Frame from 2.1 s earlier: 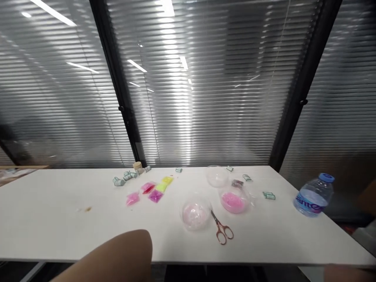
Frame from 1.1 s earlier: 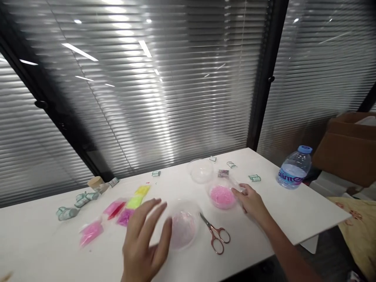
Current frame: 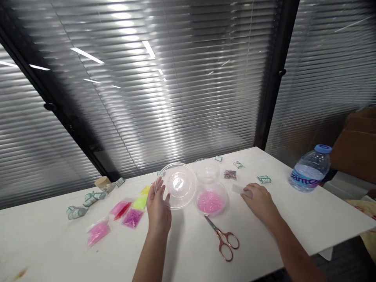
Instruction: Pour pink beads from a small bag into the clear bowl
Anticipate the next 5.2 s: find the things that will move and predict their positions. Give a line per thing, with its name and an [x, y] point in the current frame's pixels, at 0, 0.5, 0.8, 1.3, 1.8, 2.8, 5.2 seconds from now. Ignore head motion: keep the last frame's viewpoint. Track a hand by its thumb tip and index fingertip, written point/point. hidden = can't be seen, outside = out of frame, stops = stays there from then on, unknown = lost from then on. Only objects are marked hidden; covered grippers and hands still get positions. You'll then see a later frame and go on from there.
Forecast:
small clear zip bag: [240, 190] [209, 156] [216, 162] [214, 165] [220, 162] [200, 193] [202, 209]
clear plastic bowl with pink residue: [176, 186] [182, 174] [179, 175] [179, 177] [177, 177] [178, 195] [178, 195]
left hand: [163, 184]/[160, 178] [170, 173]/[166, 169] [162, 175]/[162, 170] [159, 182]/[160, 175] [157, 182]/[158, 175] [208, 209]/[201, 184] [211, 217]/[201, 195]
right hand: [244, 192]/[244, 191] [213, 160]/[216, 163] [216, 165]/[216, 167] [219, 165]/[211, 166] [231, 159]/[216, 163] [199, 205]/[196, 184] unknown

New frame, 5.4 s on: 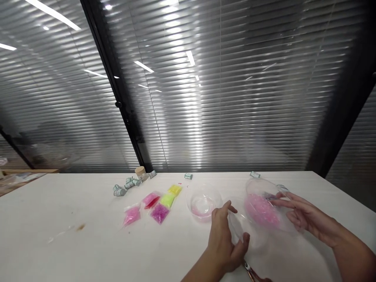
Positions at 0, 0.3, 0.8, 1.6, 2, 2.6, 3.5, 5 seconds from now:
small clear zip bag: [236, 227] [233, 226] [235, 230] [236, 224] [235, 222] [236, 220] [238, 217] [239, 217]
clear plastic bowl: [267, 204] [264, 202] [262, 196] [259, 187] [256, 191] stops
left hand: [243, 237]/[231, 206] [239, 237]/[234, 211] [246, 245]/[234, 213] [248, 226]/[241, 210] [246, 223]/[236, 205] [253, 229]/[237, 208] [250, 222]/[238, 209] [252, 222]/[239, 209]
right hand: [279, 202]/[275, 197] [275, 202]/[271, 195] [277, 193]/[271, 185] [274, 185]/[280, 181] [270, 190]/[278, 184] [266, 195]/[277, 185] [264, 196]/[277, 182] [261, 203]/[273, 182]

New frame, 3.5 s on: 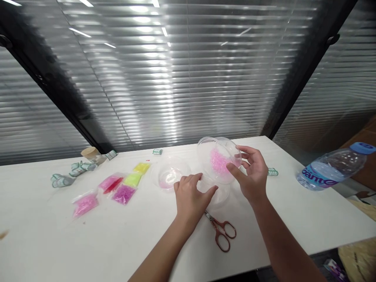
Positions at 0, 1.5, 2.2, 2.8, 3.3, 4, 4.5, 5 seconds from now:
clear plastic bowl: [220, 161] [220, 160] [220, 160] [218, 159] [216, 159] [215, 160] [214, 161] [209, 168]
right hand: [226, 164]/[238, 149] [223, 170]/[235, 149] [219, 172]/[233, 151] [219, 174]/[232, 152] [218, 176]/[231, 153] [216, 177]/[231, 154] [215, 181]/[230, 157] [211, 190]/[225, 164]

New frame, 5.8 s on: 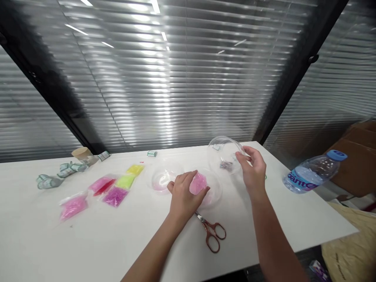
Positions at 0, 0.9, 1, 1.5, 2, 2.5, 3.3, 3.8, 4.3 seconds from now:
small clear zip bag: [199, 183] [199, 183] [199, 182] [199, 182] [199, 184] [198, 184] [200, 184] [206, 179] [207, 181]
clear plastic bowl: [226, 156] [232, 173] [233, 174] [238, 176] stops
left hand: [205, 188]/[198, 174] [205, 187]/[199, 175] [204, 186]/[200, 175] [205, 187]/[199, 174] [203, 186]/[198, 177] [197, 188]/[197, 178] [204, 194]/[199, 173] [206, 196]/[200, 176] [208, 197]/[203, 178]
right hand: [237, 154]/[243, 148] [240, 160]/[239, 167] [241, 161]/[241, 167] [213, 176]/[209, 168] [207, 185]/[202, 176] [200, 186]/[200, 175] [203, 191]/[199, 176] [203, 188]/[203, 172] [206, 190]/[203, 170]

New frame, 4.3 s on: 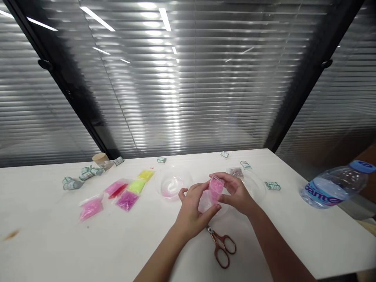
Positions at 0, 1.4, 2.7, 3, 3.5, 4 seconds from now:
left hand: [217, 206]/[212, 186] [221, 216]/[203, 177] [217, 208]/[207, 188] stops
right hand: [215, 198]/[212, 178] [211, 197]/[211, 179] [209, 195]/[208, 185] [209, 194]/[209, 184] [209, 193]/[209, 185] [212, 192]/[209, 185]

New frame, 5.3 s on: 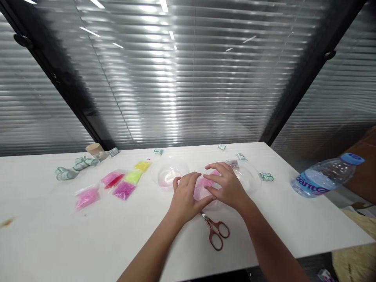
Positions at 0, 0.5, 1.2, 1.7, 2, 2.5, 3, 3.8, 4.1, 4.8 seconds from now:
small clear zip bag: [207, 183] [207, 183] [206, 181] [206, 182] [206, 182] [206, 181] [209, 182] [215, 172] [206, 175] [205, 177]
left hand: [212, 196]/[202, 176] [212, 196]/[203, 177] [212, 196]/[203, 176] [212, 196]/[203, 177] [212, 197]/[203, 178] [212, 198]/[202, 175] [210, 196]/[199, 172] [210, 195]/[202, 172] [208, 192]/[203, 168] [205, 190]/[203, 171]
right hand: [209, 182]/[203, 179] [208, 182]/[203, 180] [207, 183]/[203, 178] [207, 183]/[202, 179] [207, 182]/[202, 178] [207, 183]/[202, 181] [206, 183]/[203, 182] [215, 173]/[214, 160] [208, 175]/[204, 162] [210, 177]/[202, 160]

